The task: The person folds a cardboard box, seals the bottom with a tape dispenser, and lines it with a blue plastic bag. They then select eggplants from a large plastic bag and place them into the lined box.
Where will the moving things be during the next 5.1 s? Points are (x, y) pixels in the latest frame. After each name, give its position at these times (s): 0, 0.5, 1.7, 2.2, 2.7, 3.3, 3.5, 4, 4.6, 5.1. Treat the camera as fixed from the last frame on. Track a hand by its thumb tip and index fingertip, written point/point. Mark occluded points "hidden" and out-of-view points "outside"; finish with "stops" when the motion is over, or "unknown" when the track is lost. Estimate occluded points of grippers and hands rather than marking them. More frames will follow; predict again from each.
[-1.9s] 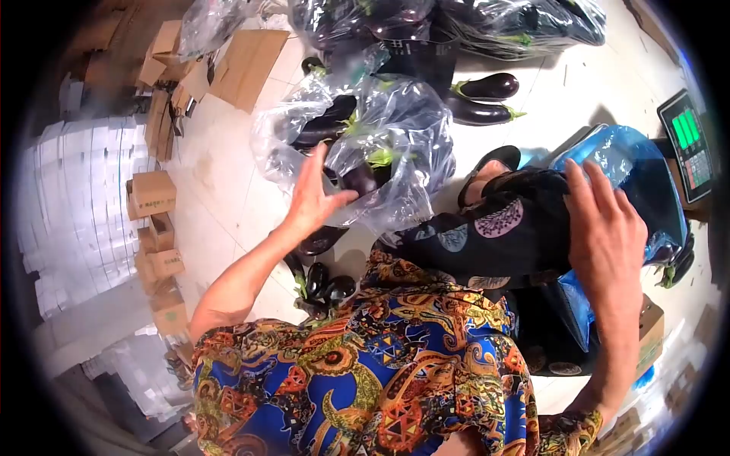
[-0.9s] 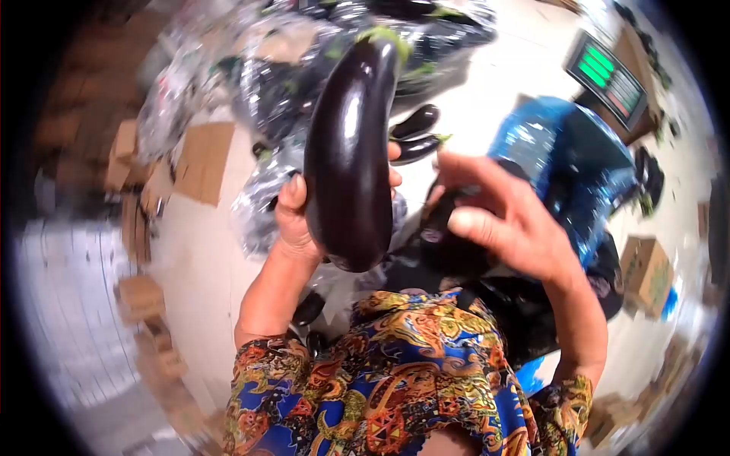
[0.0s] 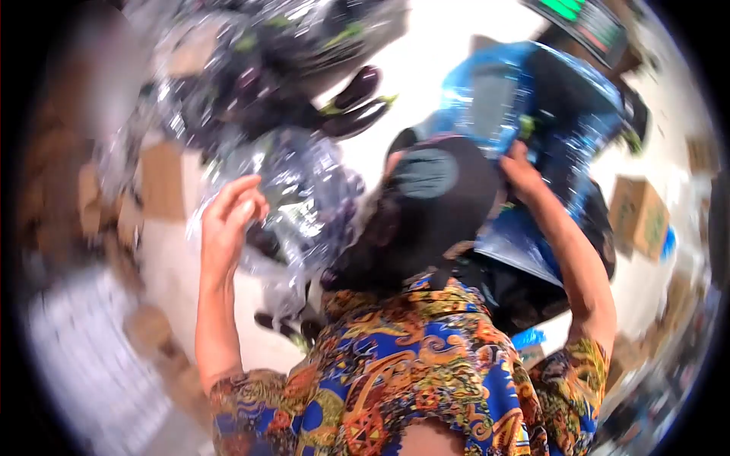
large clear plastic bag of eggplants: (285, 205) (268, 224) (271, 235) (260, 241) (269, 238) (269, 238) (269, 238) (232, 228) (220, 220) (236, 229)
long-stemmed dark eggplant: hidden hidden (301, 236) (232, 205) (377, 67) (372, 133) stops
glossy purple eggplant: hidden hidden hidden hidden hidden hidden hidden (272, 186) (280, 158) (216, 193)
left hand: (246, 202)/(252, 181) (347, 189)/(331, 161) (287, 234)/(280, 208) (176, 203)/(196, 164) (354, 28)/outside (353, 149)/(353, 123) (232, 189)/(217, 169) (333, 191)/(336, 167) (283, 169)/(266, 152) (195, 208)/(235, 166)
right hand: (494, 154)/(502, 143) (480, 109)/(477, 99) (335, 241)/(320, 231) (311, 221)/(309, 203) (395, 92)/(399, 63) (404, 119)/(405, 108) (331, 134)/(338, 113) (307, 157)/(308, 134) (271, 92)/(285, 93) (326, 109)/(319, 101)

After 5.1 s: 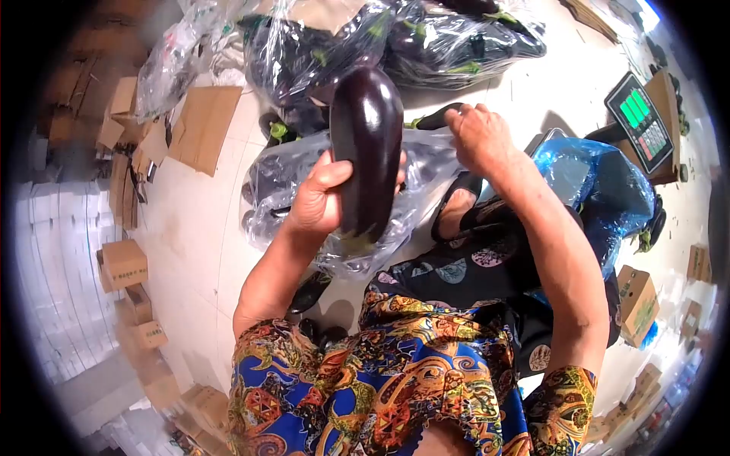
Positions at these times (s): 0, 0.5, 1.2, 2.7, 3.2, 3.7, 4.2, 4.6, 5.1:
large clear plastic bag of eggplants: (342, 199) (339, 202) (332, 209) (372, 199) stops
plump purple eggplant: hidden hidden hidden (582, 238) (582, 238) (582, 238) (556, 237) (558, 241) (566, 238)
glossy purple eggplant: (366, 154) (357, 207) (325, 314) stops
thick eggplant with leafy cap: (375, 197) (375, 197) (375, 197) (432, 109) (649, 222) (598, 244) (584, 234) (580, 235) (587, 209)
left hand: (343, 157)/(387, 138) (344, 256)/(361, 190) (339, 282)/(346, 280) (394, 64)/(471, 84) (667, 252)/(670, 190) (570, 229)/(582, 232) (554, 226)/(554, 223) (566, 231)/(566, 228) (391, 103)/(397, 99)
right hand: (462, 131)/(457, 121) (437, 179)/(424, 158) (431, 258)/(432, 253) (504, 259)/(504, 235) (680, 240)/(664, 204) (614, 227)/(604, 228) (589, 221)/(598, 235) (579, 223)/(605, 222) (583, 234)/(593, 218)

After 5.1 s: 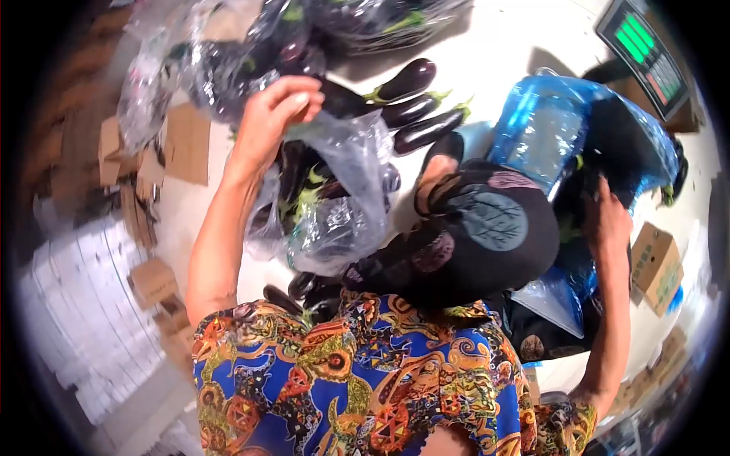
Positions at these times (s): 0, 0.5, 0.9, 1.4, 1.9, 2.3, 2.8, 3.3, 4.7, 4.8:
plump purple eggplant: (564, 207) (572, 204) (579, 202) (579, 202) hidden hidden hidden hidden hidden hidden
long-stemmed dark eggplant: (430, 130) (430, 130) (430, 130) (430, 130) (430, 130) (441, 131) (630, 105) (622, 262) (622, 236) (622, 236)
thick eggplant with leafy cap: (593, 165) (597, 200) stops
long curved purple eggplant: (408, 111) (418, 108) (408, 99) (613, 246) (571, 181) (578, 191) (628, 215) (585, 195) (574, 195) (574, 195)
left hand: (309, 96)/(319, 87) (415, 117)/(421, 104) (408, 121)/(409, 87) (611, 214)/(653, 246) (464, 98)/(461, 84) (436, 146)/(432, 117) (595, 150)/(599, 80) (570, 207)/(587, 219) (594, 107)/(607, 68) (590, 98)/(589, 42)
right hand: (589, 197)/(601, 176) (585, 219)/(592, 205) (623, 239)/(623, 226) (652, 265)/(629, 218) (556, 211)/(591, 191) (562, 226)/(591, 210) (642, 246)/(653, 205) (625, 245)/(629, 230) (654, 231)/(669, 221) (658, 223)/(672, 213)

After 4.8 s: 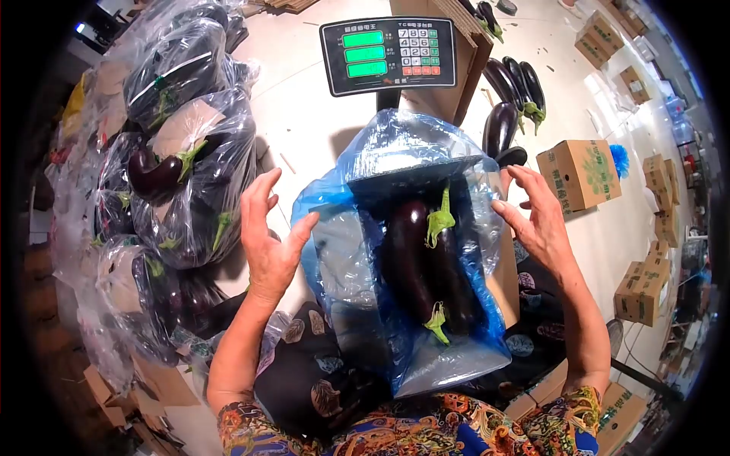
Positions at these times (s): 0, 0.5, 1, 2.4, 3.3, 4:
cardboard box: (420, 268) (423, 273) (418, 272) (393, 258) stops
blue plastic liner bag: (411, 262) (411, 265) (409, 266) (346, 282) stops
long-stemmed dark eggplant: (453, 271) (453, 271) (453, 271) (447, 273) (281, 251) (289, 255)
long curved purple eggplant: (407, 260) (407, 260) (407, 260) (407, 260) (407, 260) (413, 232)
small purple eggplant: (265, 252) (265, 252) (265, 252) (281, 254) hidden (319, 251)
left hand: (317, 218)/(279, 174) (349, 202)/(343, 192) (337, 188)/(335, 167) (290, 263)/(273, 255) (306, 259)/(277, 207) (265, 306)/(260, 290)
right hand: (496, 207)/(511, 170) (466, 196)/(479, 165) (455, 241)/(472, 186) (442, 268)/(453, 229) (405, 275)/(426, 206) (408, 272)/(414, 227)

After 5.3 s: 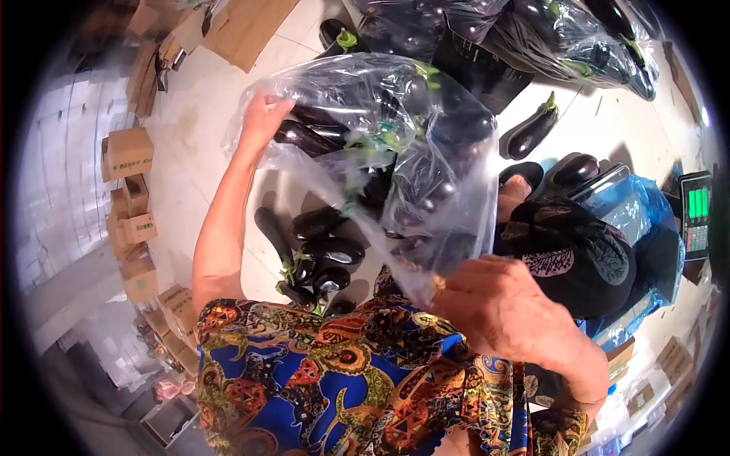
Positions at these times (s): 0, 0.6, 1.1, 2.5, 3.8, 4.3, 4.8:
large clear plastic bag of eggplants: (376, 160) (390, 146) (396, 150) (518, 250) stops
large dark eggplant: (308, 137) (334, 123) (316, 144) (629, 365) (636, 360) (620, 314) (597, 285)
left hand: (289, 114)/(279, 95) (316, 124)/(322, 107) (319, 143)/(326, 124) (666, 316)/(689, 313) (686, 312)/(701, 304) (656, 272)/(669, 271) (631, 259)/(643, 257)
right hand: (460, 322)/(442, 305) (487, 300)/(479, 285) (487, 299)/(476, 281) (633, 393)/(640, 351) (610, 396)/(625, 405) (626, 359)/(627, 327) (593, 311)/(609, 311)

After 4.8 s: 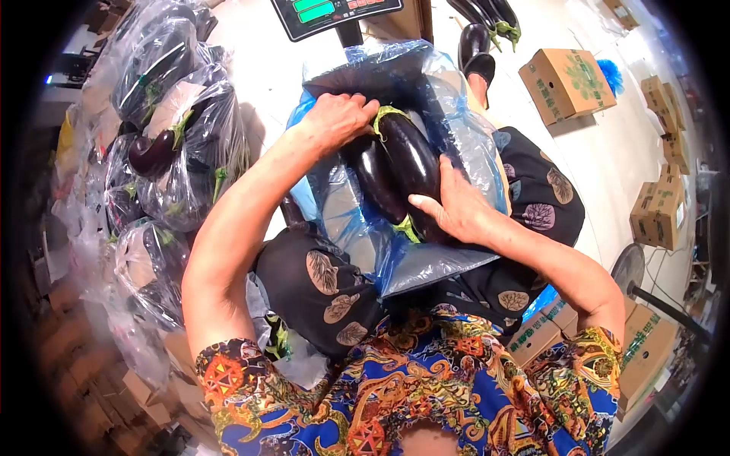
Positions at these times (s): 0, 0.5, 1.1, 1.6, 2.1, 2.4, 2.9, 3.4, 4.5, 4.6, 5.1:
cardboard box: (399, 177) (399, 177) (399, 177) (399, 177) (395, 170) (399, 173) (402, 178) (410, 168) (405, 161) stops
blue plastic liner bag: (397, 177) (397, 177) (397, 177) (397, 177) (388, 170) (393, 171) (394, 177) (400, 177) (376, 177) (392, 188) (393, 178)
large dark eggplant: (411, 169) (429, 171) stops
left hand: (369, 129)/(370, 106) (377, 123)/(389, 105) (381, 191)/(389, 180) (372, 184)/(382, 153) (318, 145)/(291, 109) (336, 135)/(324, 113) (333, 128)/(327, 115) (330, 81)/(332, 78) (296, 99)/(300, 95) (347, 152)/(356, 138) (328, 248)/(328, 210)
right hand: (415, 200)/(439, 152) (418, 184)/(433, 130) (423, 177)/(429, 124) (418, 175)/(424, 121) (446, 98)/(464, 59) (426, 106)/(442, 62) (420, 102)/(430, 67) (470, 69)/(461, 58) (497, 211)/(498, 197) (503, 229)/(501, 217) (446, 258)/(445, 259)

